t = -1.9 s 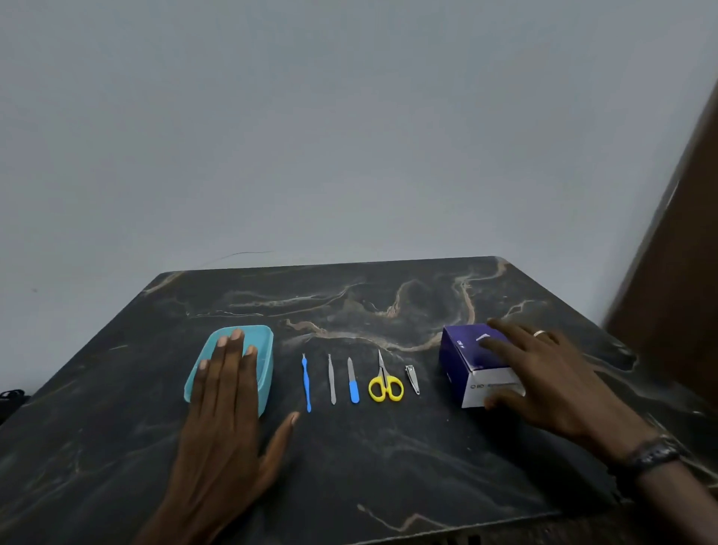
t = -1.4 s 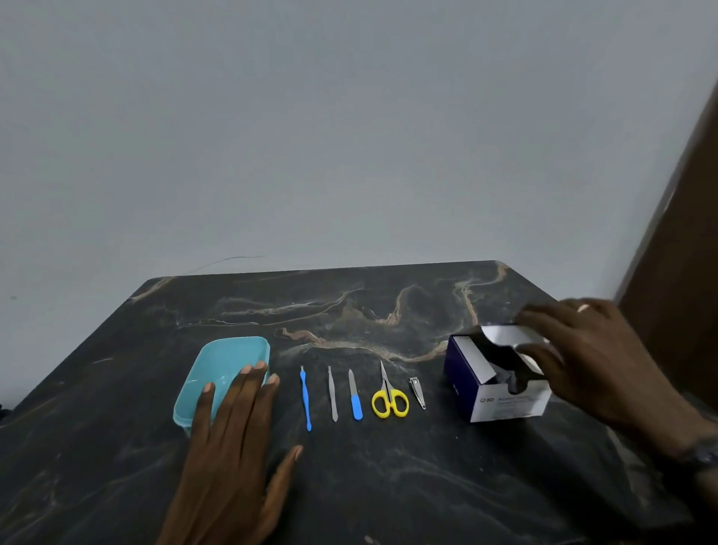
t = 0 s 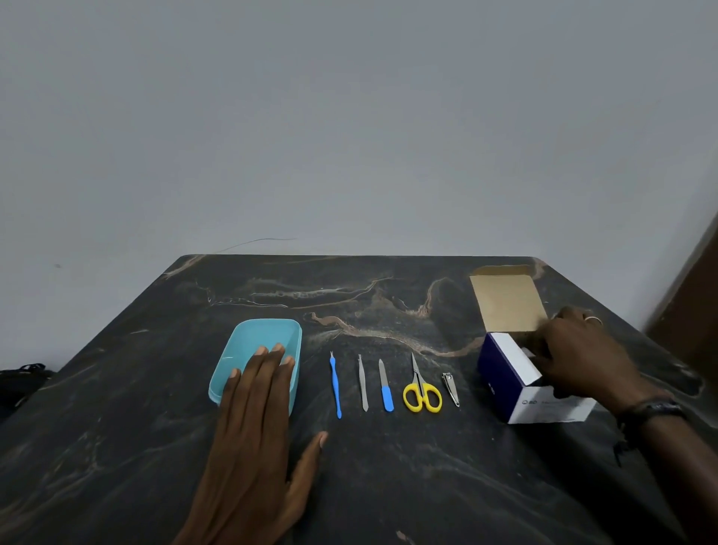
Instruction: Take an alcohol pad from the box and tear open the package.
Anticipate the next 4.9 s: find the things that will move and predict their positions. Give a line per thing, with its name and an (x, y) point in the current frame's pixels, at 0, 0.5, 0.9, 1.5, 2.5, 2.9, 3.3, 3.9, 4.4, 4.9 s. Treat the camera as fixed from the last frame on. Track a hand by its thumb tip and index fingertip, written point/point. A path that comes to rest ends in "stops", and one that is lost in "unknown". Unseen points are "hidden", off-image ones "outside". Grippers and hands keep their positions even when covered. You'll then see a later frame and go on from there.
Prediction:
purple and white alcohol swab box: (527, 382) (527, 382) (545, 384) stops
small printed alcohol pad packet: hidden (550, 294) (625, 290) hidden (385, 322) (386, 333) (376, 338) (361, 339) stops
left hand: (328, 428)/(292, 355) (329, 425)/(291, 354) (327, 426)/(286, 356) (336, 420)/(302, 343) (362, 320)/(368, 304) (372, 332)/(375, 309) (372, 335)/(374, 311) (368, 333)/(364, 306) stops
right hand: (524, 356)/(539, 360) (551, 292)/(542, 310) (629, 283)/(620, 300) (528, 287)/(521, 283) (403, 322)/(399, 327) (397, 336)/(390, 344) (395, 341)/(389, 342) (401, 335)/(398, 332) (405, 336)/(407, 323) (411, 330)/(414, 320)

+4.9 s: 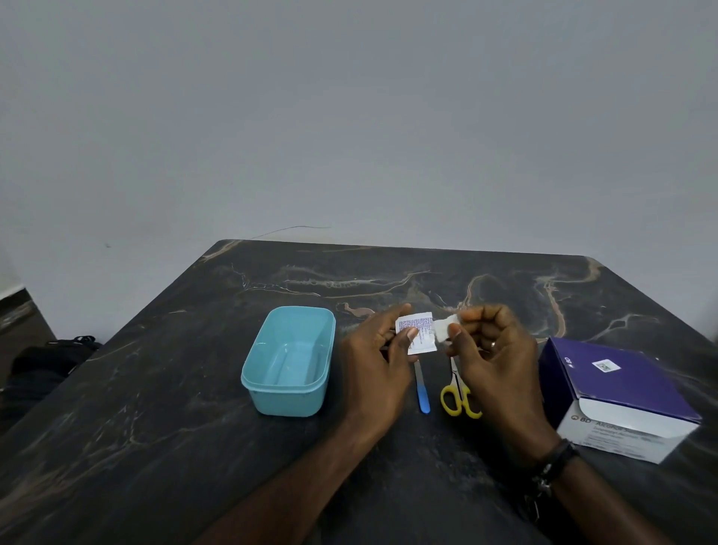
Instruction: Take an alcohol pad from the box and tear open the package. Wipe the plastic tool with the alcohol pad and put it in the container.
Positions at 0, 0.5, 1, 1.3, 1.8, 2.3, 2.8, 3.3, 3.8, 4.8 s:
small printed alcohol pad packet: (416, 333) (412, 327) (481, 311) (474, 327) (474, 327) (474, 327) (474, 327) (474, 327) (474, 327) hidden
white alcohol pad: (445, 328) (436, 334) (440, 320) (442, 312) (445, 298) (436, 324) (454, 320) (447, 314) stops
blue plastic cuticle tool: hidden hidden hidden hidden hidden hidden (414, 327) (434, 337) (440, 339) (443, 345)
left hand: (408, 327)/(404, 300) (411, 324)/(407, 320) (406, 322)/(408, 318) (394, 320)/(394, 312) (376, 323)/(385, 310) (379, 370)/(382, 357) (419, 330)/(411, 335) (443, 339)/(443, 345) (450, 348)/(447, 348) (453, 347)/(452, 346)
right hand: (453, 327)/(458, 317) (432, 331)/(423, 342) (508, 300)/(507, 304) (510, 310)/(505, 309) (440, 306)/(441, 283) (436, 328)/(434, 326) (457, 317)/(456, 306) (456, 317)/(449, 312) (454, 317)/(448, 305) (453, 314)/(437, 318)

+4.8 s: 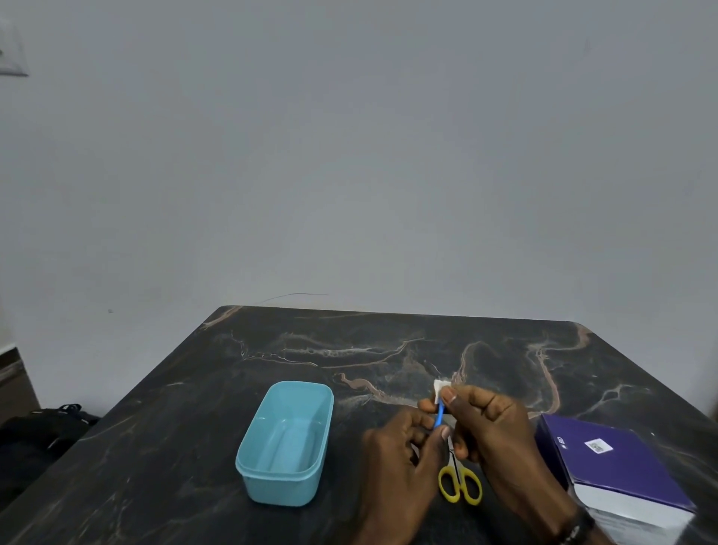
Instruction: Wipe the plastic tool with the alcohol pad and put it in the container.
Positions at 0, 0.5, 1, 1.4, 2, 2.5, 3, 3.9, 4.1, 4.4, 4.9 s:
white alcohol pad: (441, 389) (441, 389) (440, 388) (443, 387) (442, 387) (435, 390) (441, 390) (458, 377) (448, 381) (449, 383) (442, 390)
left hand: (447, 428)/(446, 426) (451, 431)/(448, 421) (445, 425)/(442, 423) (446, 425)/(444, 423) (445, 427)/(442, 422) (442, 419)/(444, 423) (443, 426)/(444, 423) (433, 416)/(444, 419) (437, 421)/(444, 414) (444, 427)/(447, 412) (446, 423)/(440, 424)
right hand: (446, 393)/(431, 396) (442, 391)/(426, 401) (440, 394)/(427, 396) (445, 394)/(431, 394) (443, 390)/(430, 394) (440, 396)/(426, 401) (440, 395)/(428, 398) (462, 380)/(449, 374) (457, 386)/(438, 385) (456, 388)/(442, 388) (448, 393)/(431, 397)

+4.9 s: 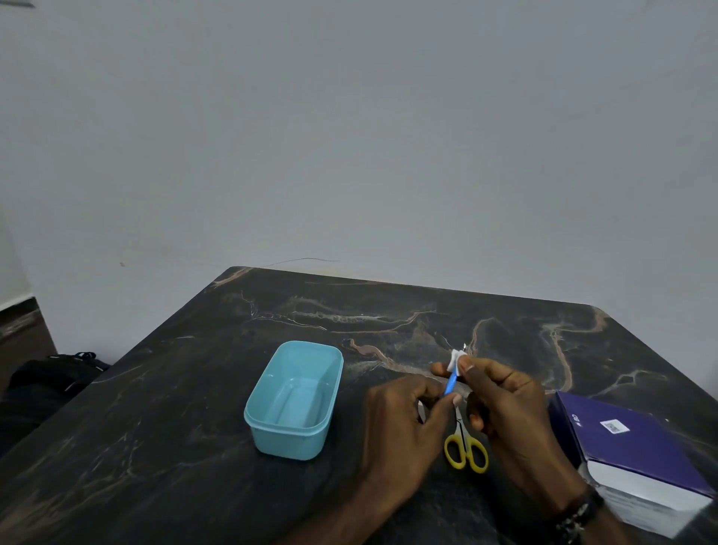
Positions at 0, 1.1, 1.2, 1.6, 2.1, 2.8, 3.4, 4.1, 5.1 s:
white alcohol pad: (457, 360) (449, 365) (454, 362) (462, 362) (477, 353) (427, 403) (423, 407) (453, 367) (459, 360)
blue plastic cuticle tool: (449, 389) (446, 379) (448, 375) (435, 361) (421, 349) (415, 382) (416, 385) (461, 354) (463, 360)
left hand: (459, 392)/(453, 393) (454, 384)/(453, 382) (450, 382)/(453, 370) (419, 358)/(415, 347) (397, 345)/(403, 345) (402, 349)/(408, 326) (407, 352)/(417, 336) (456, 389)/(466, 401) (459, 395)/(467, 414)
right hand: (463, 363)/(445, 366) (450, 368)/(435, 382) (455, 364)/(440, 377) (462, 361)/(445, 366) (476, 357)/(464, 354) (428, 394)/(420, 413) (422, 395)/(411, 416) (461, 370)/(432, 365) (463, 364)/(438, 367)

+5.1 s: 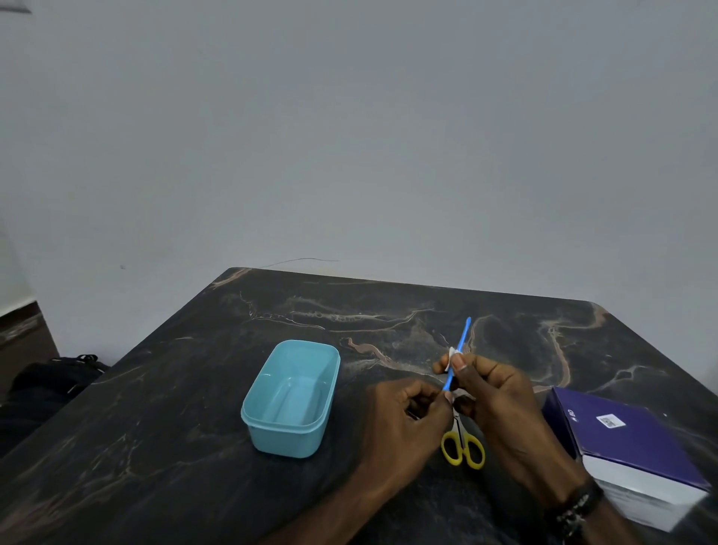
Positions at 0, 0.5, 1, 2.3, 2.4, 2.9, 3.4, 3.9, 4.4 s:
white alcohol pad: (453, 356) (455, 356) (462, 353) (457, 351) (471, 347) (477, 345) (435, 381) (421, 408) (422, 413)
blue plastic cuticle tool: (457, 356) (459, 359) (461, 364) (456, 365) (459, 374) (454, 375) (413, 357) (414, 365) (418, 369)
left hand: (454, 392)/(461, 410) (453, 394)/(461, 406) (452, 396)/(460, 412) (451, 382)/(453, 404) (452, 383)/(455, 409) (448, 383)/(454, 399) (404, 342)/(408, 354) (411, 351)/(420, 365) (416, 356)/(424, 363)
right hand: (456, 360)/(433, 364) (459, 356)/(438, 365) (462, 355)/(443, 365) (466, 362)/(440, 363) (480, 353)/(453, 354) (479, 348)/(460, 352) (437, 381)/(425, 396) (408, 402)/(413, 423) (418, 405)/(410, 423)

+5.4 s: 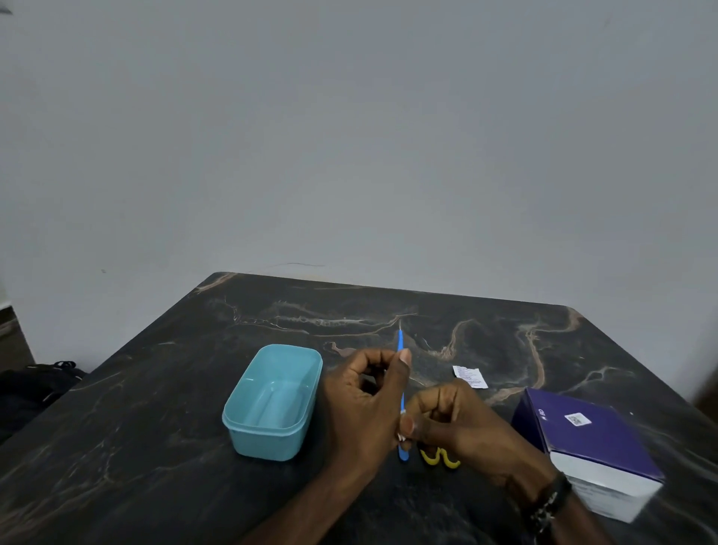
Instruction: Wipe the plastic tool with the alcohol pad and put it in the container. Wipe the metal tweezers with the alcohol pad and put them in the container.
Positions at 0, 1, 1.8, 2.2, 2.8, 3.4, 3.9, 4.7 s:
white alcohol pad: (402, 428) (419, 378) (437, 356) (439, 354) (448, 352) (442, 358) (437, 358) (429, 370)
blue plastic cuticle tool: (402, 369) (297, 414) hidden hidden hidden hidden (305, 405) (305, 405)
metal tweezers: (383, 438) (383, 438) hidden hidden (425, 355) (434, 370) (440, 371) (434, 370)
left hand: (401, 352)/(401, 364) (293, 382)/(281, 368) (411, 371)/(415, 375) (386, 416)/(379, 402) (426, 363)/(424, 368) (434, 389)/(432, 374) (436, 392)/(436, 380) (429, 393)/(432, 384)
right hand: (392, 416)/(393, 438) (421, 368)/(409, 387) (438, 356)/(427, 356) (442, 357)/(435, 350) (456, 354)/(449, 350) (446, 355)/(441, 357) (442, 358)/(429, 360) (433, 369)/(421, 385)

